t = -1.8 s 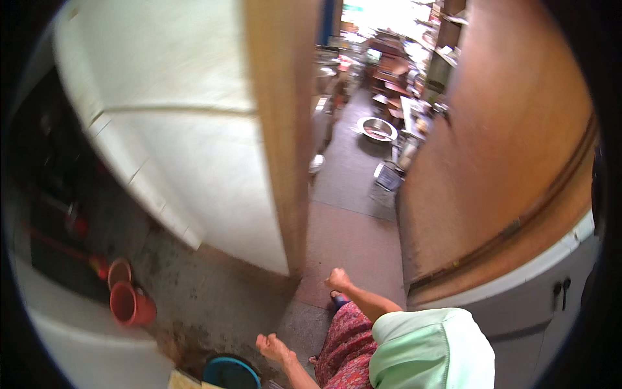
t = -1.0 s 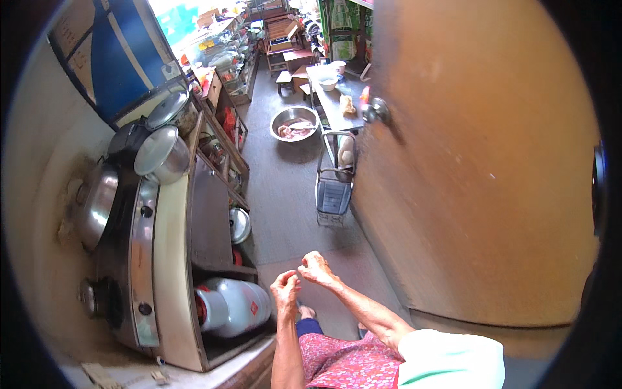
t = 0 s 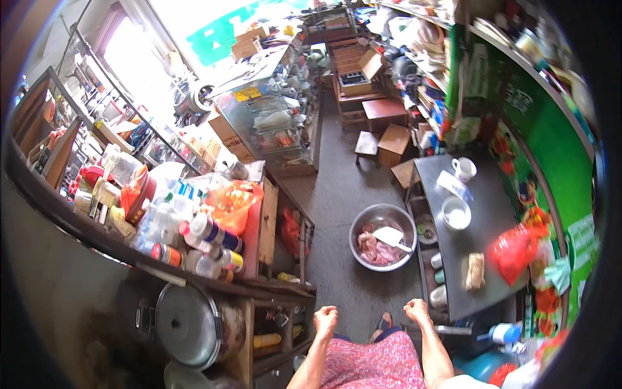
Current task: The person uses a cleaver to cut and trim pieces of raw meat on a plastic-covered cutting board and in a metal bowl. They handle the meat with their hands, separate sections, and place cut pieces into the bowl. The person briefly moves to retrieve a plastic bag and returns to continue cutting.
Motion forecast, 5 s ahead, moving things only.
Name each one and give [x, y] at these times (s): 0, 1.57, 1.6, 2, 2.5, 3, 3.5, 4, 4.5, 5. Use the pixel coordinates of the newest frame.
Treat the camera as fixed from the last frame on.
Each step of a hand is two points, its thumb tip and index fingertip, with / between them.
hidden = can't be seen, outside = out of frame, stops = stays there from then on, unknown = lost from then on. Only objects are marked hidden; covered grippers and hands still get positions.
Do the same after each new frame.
steel cleaver: [390, 236] [389, 237] [388, 235] [389, 224] hidden hidden hidden hidden hidden hidden
wrinkled pink and tan piece of raw meat: [367, 243] [369, 239] [369, 237] [378, 229] hidden hidden hidden hidden hidden hidden
left hand: [335, 311]/[336, 308] [365, 243]/[366, 238] [363, 241]/[364, 237] [370, 223]/[371, 220] [417, 245]/[416, 241] [424, 340]/[429, 329] outside unknown
right hand: [406, 308]/[408, 308] [391, 255]/[396, 247] [390, 255]/[395, 246] [399, 252]/[402, 251] [412, 323]/[411, 326] outside outside unknown

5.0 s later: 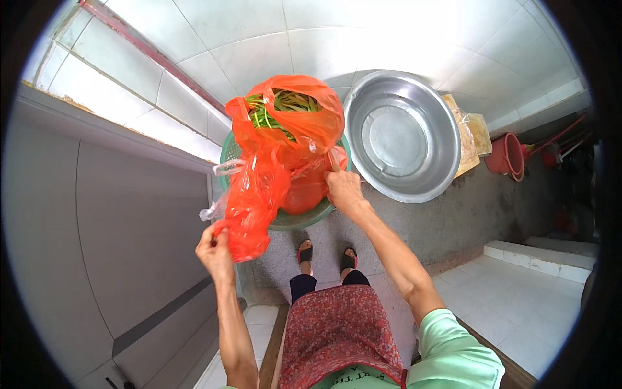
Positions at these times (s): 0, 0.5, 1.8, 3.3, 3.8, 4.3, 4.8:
empty red plastic bag: [253, 206] [277, 228] [405, 332] hidden hidden hidden hidden
clear plastic bag: [461, 131] [461, 131] [461, 131] [454, 128] [530, 190] [456, 355] outside
left hand: [224, 230]/[224, 224] [260, 250]/[262, 240] [377, 288]/[381, 287] [305, 177]/[299, 169] [337, 160]/[333, 146] [451, 337]/[476, 320] outside
right hand: [329, 185]/[329, 182] [283, 229]/[288, 215] [410, 360]/[412, 349] [471, 138]/[471, 136] [523, 225]/[522, 220] [466, 368]/[461, 366] outside

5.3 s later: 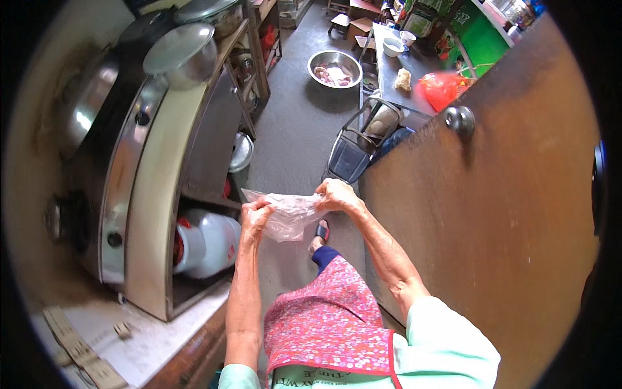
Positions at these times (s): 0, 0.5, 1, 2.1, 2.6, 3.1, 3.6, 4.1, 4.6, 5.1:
steel cleaver: [336, 75] [336, 75] [336, 75] [336, 75] [336, 75] [335, 82] [338, 80] [352, 70] [342, 70] [342, 72]
clear plastic bag: [286, 214] [283, 97] [317, 40] [331, 43] [337, 57] [335, 61] [334, 63] [340, 66] stops
left hand: [276, 209]/[277, 205] [253, 112]/[262, 110] [295, 51]/[294, 52] [310, 54]/[315, 44] [325, 63]/[322, 57] [325, 60]/[322, 55] [324, 62]/[322, 58] [331, 61]/[335, 55] [321, 80]/[324, 80] [317, 78]/[322, 77]
right hand: [313, 207]/[318, 196] [322, 103]/[312, 105] [351, 52]/[345, 51] [347, 56]/[345, 59] [350, 57]/[355, 58] [333, 89]/[340, 82] [339, 88]/[343, 82] [356, 79]/[358, 78] [346, 78]/[347, 77] [347, 80]/[348, 80]

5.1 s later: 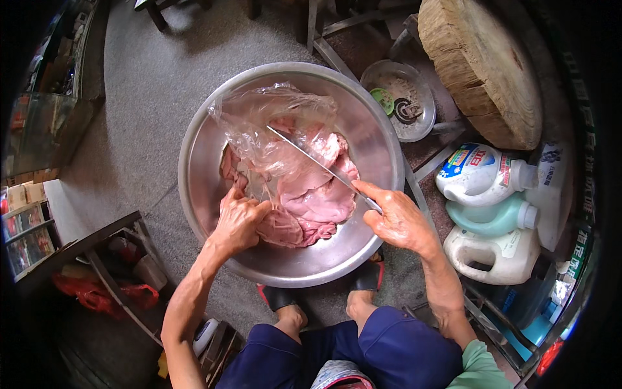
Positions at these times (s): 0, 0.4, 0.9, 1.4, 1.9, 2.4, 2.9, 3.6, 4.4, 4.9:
steel cleaver: [313, 160] [306, 153] [334, 133] [288, 155] [282, 156] [310, 139] [320, 166] [291, 160] [300, 157] [292, 169]
wrinkled pink and tan piece of raw meat: [267, 220] [250, 203] [273, 171] [262, 198] [261, 200] [257, 176] [232, 139] [235, 180] [241, 181] [234, 184]
left hand: [253, 227]/[260, 215] [242, 227]/[236, 188] [262, 188]/[268, 153] [251, 206]/[258, 172] [251, 200]/[256, 173] [249, 214]/[258, 175] [227, 174]/[229, 132] [247, 205]/[244, 170] [236, 210]/[235, 174] [233, 208]/[234, 172]
right hand: [373, 214]/[360, 186] [375, 216]/[359, 186] [379, 206]/[371, 193] [353, 189]/[350, 194] [350, 194]/[344, 194] [359, 188]/[358, 190] [362, 207]/[371, 215] [340, 201]/[337, 205] [342, 205]/[340, 201] [344, 212]/[343, 204]

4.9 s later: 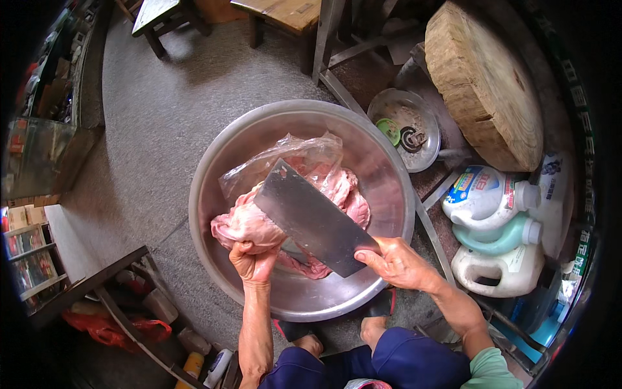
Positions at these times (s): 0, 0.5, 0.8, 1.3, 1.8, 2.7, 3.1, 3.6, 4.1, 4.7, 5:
steel cleaver: [314, 218] [331, 203] [326, 209] [309, 219] [286, 225] [297, 209] [288, 220] [297, 216] [301, 206] [309, 208] [314, 201]
wrinkled pink and tan piece of raw meat: [248, 224] [265, 212] [274, 206] [284, 213] [277, 226] stops
left hand: [249, 248]/[246, 210] [264, 239]/[271, 228] [269, 219]/[252, 208] [277, 218]/[273, 204] [271, 235]/[275, 212] [265, 211]/[272, 206] [269, 221]/[273, 216] [271, 224]/[274, 212] [268, 214]/[261, 199] [264, 206]/[255, 197] [262, 212]/[257, 191]
right hand: [360, 250]/[359, 241] [367, 236]/[375, 235] [365, 238]/[377, 237] [367, 232]/[378, 231] [364, 237]/[380, 235] [366, 234]/[381, 236] [356, 239]/[369, 239] [358, 234]/[370, 232] [358, 224]/[370, 220] [359, 230]/[373, 229] [369, 231]/[382, 229]

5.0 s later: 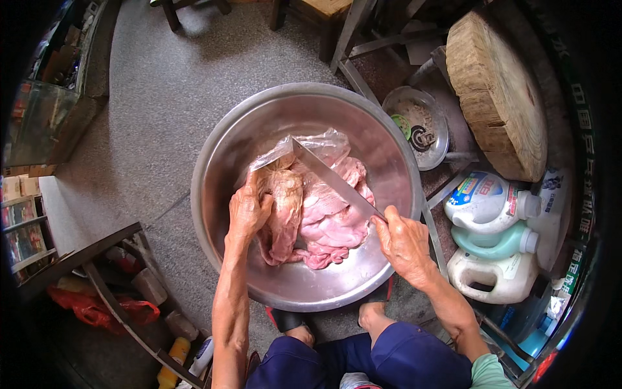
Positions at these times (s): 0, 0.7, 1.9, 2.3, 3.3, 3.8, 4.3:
steel cleaver: [333, 181] [334, 173] [311, 198] [289, 204] stops
wrinkled pink and tan piece of raw meat: [282, 211] [278, 215] [275, 215] [271, 210] [264, 206] [265, 210] [275, 210]
left hand: [263, 195]/[260, 173] [265, 194]/[267, 199] [273, 236]/[279, 236] [259, 237]/[277, 232] [267, 232]/[260, 223] [263, 224]/[249, 206] [267, 224]/[262, 218]
right hand: [373, 223]/[386, 222] [373, 217]/[381, 216] [347, 227]/[354, 209] [277, 236]/[279, 222] [283, 221]/[285, 217] [271, 199]/[266, 186] [261, 173]/[257, 169]

